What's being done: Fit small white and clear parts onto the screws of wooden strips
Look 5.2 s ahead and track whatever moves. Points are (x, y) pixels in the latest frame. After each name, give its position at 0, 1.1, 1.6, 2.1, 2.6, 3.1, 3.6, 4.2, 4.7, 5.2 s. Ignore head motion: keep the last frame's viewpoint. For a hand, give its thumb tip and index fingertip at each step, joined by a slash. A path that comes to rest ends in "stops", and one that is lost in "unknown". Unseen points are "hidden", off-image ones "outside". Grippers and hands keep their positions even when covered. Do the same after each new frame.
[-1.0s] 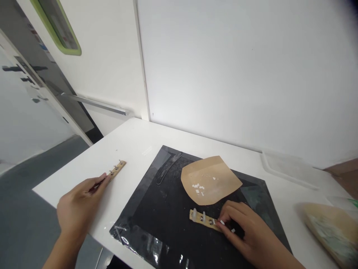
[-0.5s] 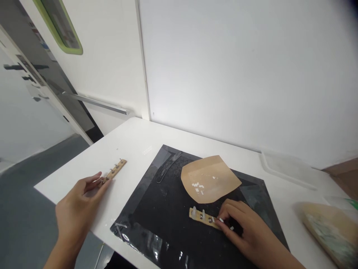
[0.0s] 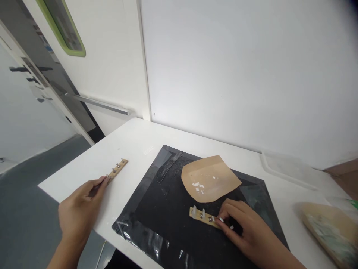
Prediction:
wooden strip with bare screws: (111, 176) hidden (119, 173) stops
small white part: (222, 220) (223, 221) (221, 214) (225, 211) (224, 218) (224, 225) (224, 220) (224, 209) (219, 206) (217, 205)
left hand: (106, 180)/(102, 180) (148, 182)/(147, 175) (214, 224)/(209, 217) (212, 208)/(223, 207) (215, 213)/(230, 217) (213, 217)/(228, 225) (213, 212)/(226, 216) (216, 208)/(226, 210) (214, 205)/(220, 208) (211, 204)/(216, 209)
right hand: (220, 218)/(223, 225) (226, 225)/(225, 225) (224, 221)/(223, 220) (226, 215)/(225, 217) (227, 217)/(225, 222) (226, 222)/(226, 227) (227, 224)/(223, 223) (228, 216)/(226, 214) (225, 214)/(224, 210) (221, 214)/(221, 210)

